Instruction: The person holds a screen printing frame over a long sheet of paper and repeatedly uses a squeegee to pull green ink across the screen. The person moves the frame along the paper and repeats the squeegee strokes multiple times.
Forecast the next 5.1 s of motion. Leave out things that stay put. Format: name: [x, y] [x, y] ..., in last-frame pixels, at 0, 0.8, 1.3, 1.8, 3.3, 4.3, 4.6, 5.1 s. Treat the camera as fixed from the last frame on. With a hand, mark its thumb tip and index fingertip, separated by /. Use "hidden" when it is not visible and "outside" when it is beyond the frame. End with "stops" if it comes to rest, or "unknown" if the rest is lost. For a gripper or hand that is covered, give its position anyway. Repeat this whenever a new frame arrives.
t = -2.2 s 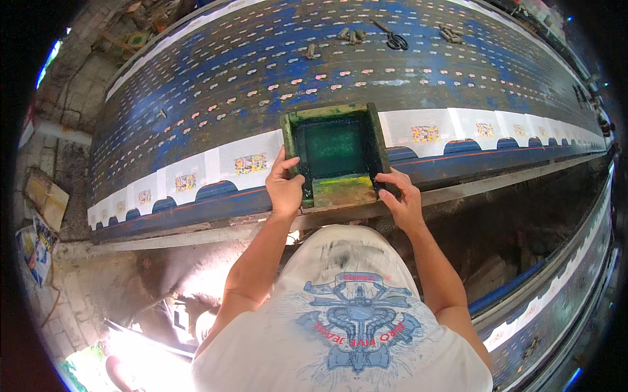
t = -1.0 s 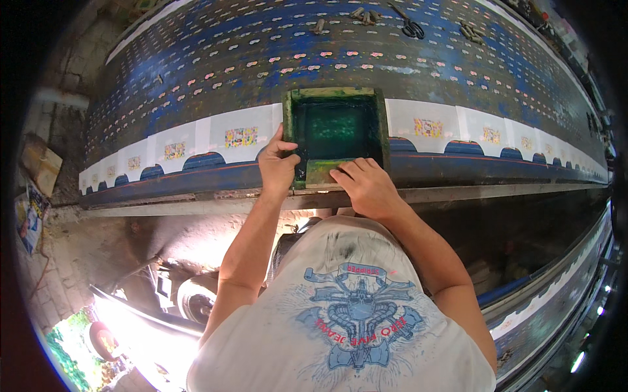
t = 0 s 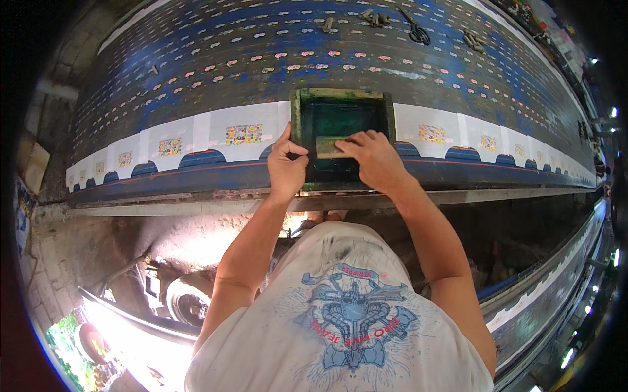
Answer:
green wooden screen printing frame: [342, 137] [348, 138] [425, 141] [439, 143] [432, 142] [443, 144] stops
ink-stained wooden squeegee: [341, 147] [349, 179] [421, 176] [426, 176] [430, 121] [442, 178] stops
left hand: [305, 157]/[304, 154] [303, 154]/[302, 148] [380, 152]/[384, 145] [383, 156]/[384, 147] [393, 157]/[396, 155] [573, 297]/[562, 310] [578, 304]/[567, 316] [436, 143]/[438, 132]
right hand: [363, 157]/[339, 143] [393, 181]/[398, 163] [453, 185]/[455, 172] [461, 194]/[461, 179] [446, 128]/[431, 116] [454, 189]/[455, 175] [470, 186]/[471, 176] [480, 181]/[484, 169]

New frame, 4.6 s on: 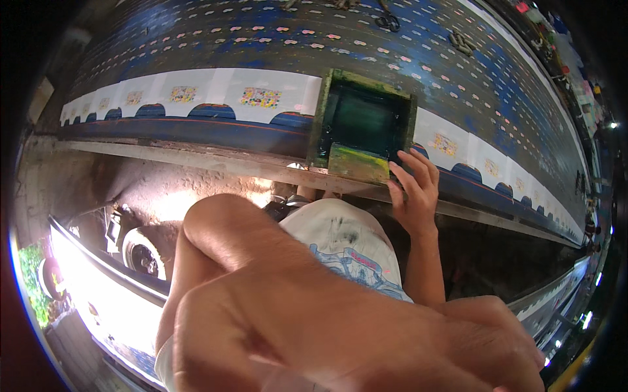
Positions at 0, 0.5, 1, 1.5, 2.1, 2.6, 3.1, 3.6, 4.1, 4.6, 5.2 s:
green wooden screen printing frame: [364, 125] [364, 125] [362, 128] [402, 135] [441, 153] [447, 155] [436, 153] [439, 150] [444, 154] [444, 152] [464, 159]
ink-stained wooden squeegee: [358, 165] [358, 165] [356, 168] [394, 175] [433, 187] [440, 189] [444, 188] [447, 175] [450, 136] [444, 182] [460, 193]
left hand: outside [342, 116]/[344, 103] [317, 133]/[324, 111] [358, 137]/[365, 121] [398, 155]/[402, 139] [401, 156]/[406, 142] [402, 158]/[408, 147] [405, 155]/[406, 154] [408, 157]/[411, 156] [410, 158]/[415, 150] [427, 163]/[435, 158]
right hand: [392, 181]/[391, 166] [409, 178]/[413, 163] [399, 178]/[406, 164] [426, 187]/[432, 173] [462, 204]/[467, 189] [466, 204]/[470, 192] [446, 205]/[450, 189] [460, 183]/[452, 171] [461, 148]/[450, 132] [452, 196]/[444, 178] [476, 202]/[480, 190]

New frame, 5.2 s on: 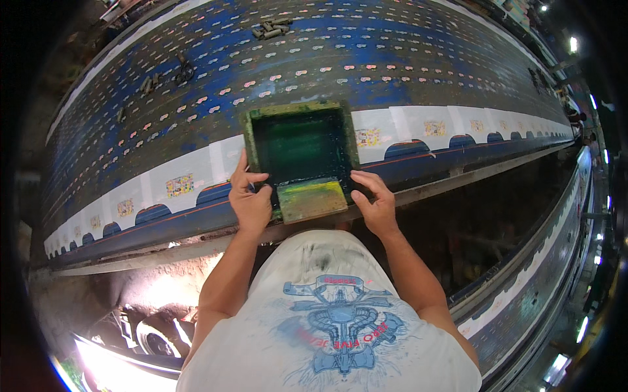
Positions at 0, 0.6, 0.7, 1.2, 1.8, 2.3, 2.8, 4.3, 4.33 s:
green wooden screen printing frame: [302, 157] [365, 148] [364, 148] [367, 148] [362, 146] [364, 148] [363, 147] [435, 140] [435, 140]
ink-stained wooden squeegee: [311, 200] [379, 183] [379, 184] [382, 183] [379, 171] [362, 124] [377, 178] [449, 170] [449, 170]
left hand: [265, 187]/[265, 179] [325, 175]/[324, 166] [324, 176]/[323, 167] [326, 176]/[325, 167] [325, 165]/[325, 156] [325, 161]/[326, 155] [329, 165]/[327, 154] [402, 162]/[403, 153] [403, 162]/[404, 153]
right hand: [354, 193]/[353, 176] [414, 186]/[411, 170] [414, 187]/[411, 171] [411, 191]/[409, 178] [394, 171]/[380, 164] [381, 127]/[361, 119] [392, 187]/[374, 175] [470, 172]/[468, 160] [471, 171]/[469, 160]

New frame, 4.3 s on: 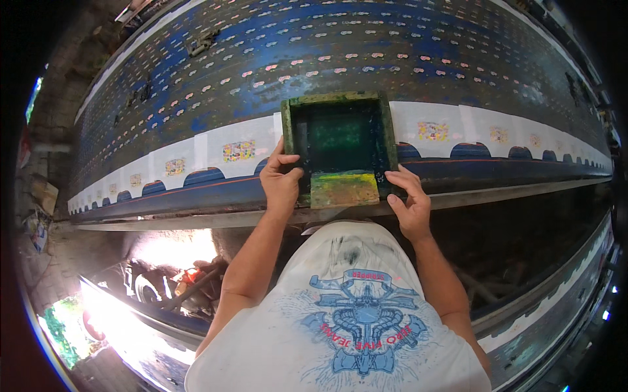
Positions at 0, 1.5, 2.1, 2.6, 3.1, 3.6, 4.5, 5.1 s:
green wooden screen printing frame: [339, 147] [343, 143] [343, 143] [344, 141] [427, 137] stops
ink-stained wooden squeegee: [344, 190] [333, 113] [336, 175] [349, 187] [434, 178] [440, 179] [443, 149] [434, 133]
left hand: [298, 172]/[297, 161] [307, 165]/[307, 161] [306, 166]/[307, 162] [304, 165]/[304, 161] [384, 157]/[386, 152] [388, 161]/[389, 155] [395, 159]/[397, 156] [397, 161]/[399, 158]
right hand: [387, 196]/[388, 179] [358, 116]/[339, 108] [357, 184]/[337, 170] [387, 188]/[390, 167] [462, 185]/[466, 168] [471, 190]/[473, 174] [455, 151]/[443, 144] [449, 141]/[435, 129]

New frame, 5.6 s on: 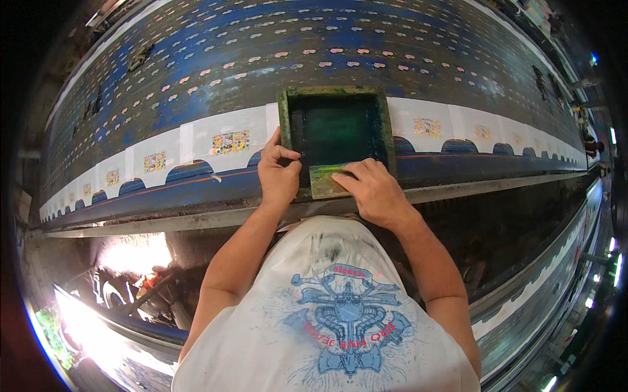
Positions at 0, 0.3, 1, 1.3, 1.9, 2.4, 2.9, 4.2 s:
green wooden screen printing frame: [336, 141] [339, 138] [426, 137] [428, 137] [419, 138] [420, 136] [422, 137] [474, 138]
ink-stained wooden squeegee: [339, 179] [345, 183] [432, 176] [434, 176] [437, 174] [428, 118] [429, 134] [478, 172]
left hand: [295, 162]/[296, 159] [294, 161]/[293, 158] [385, 155]/[387, 151] [387, 156]/[388, 152] [386, 155]/[388, 151] [380, 142]/[380, 130] [382, 145]/[384, 132] [444, 152]/[448, 140]
right hand: [352, 192]/[340, 176] [374, 189]/[377, 168] [464, 180]/[465, 167] [466, 180]/[466, 167] [446, 189]/[442, 175] [446, 122]/[434, 114] [444, 141]/[430, 130] [497, 173]/[498, 161]

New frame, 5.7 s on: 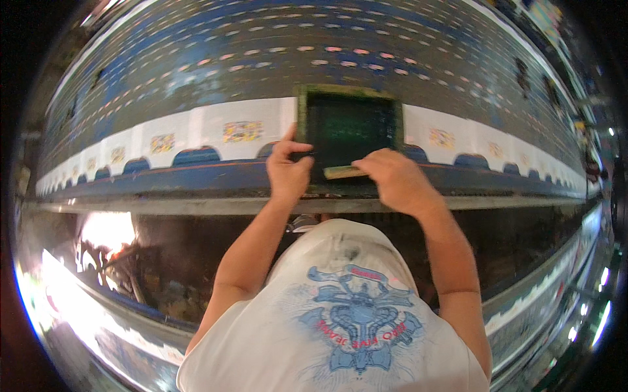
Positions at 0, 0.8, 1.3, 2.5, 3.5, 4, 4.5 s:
green wooden screen printing frame: [349, 139] [352, 136] [351, 141] [439, 149] stops
ink-stained wooden squeegee: [350, 171] [348, 154] [349, 184] [437, 186] [445, 179] [442, 120] [441, 167]
left hand: [309, 160]/[309, 149] [313, 160]/[313, 157] [308, 160]/[310, 154] [397, 161]/[397, 156] [404, 156]/[405, 151] [403, 152]/[407, 148] [403, 151]/[405, 144]
right hand: [376, 177]/[360, 163] [371, 165]/[350, 150] [368, 199]/[366, 179] [468, 201]/[469, 187] [458, 185]/[449, 174] [457, 129]/[445, 117] [454, 176]/[444, 163]

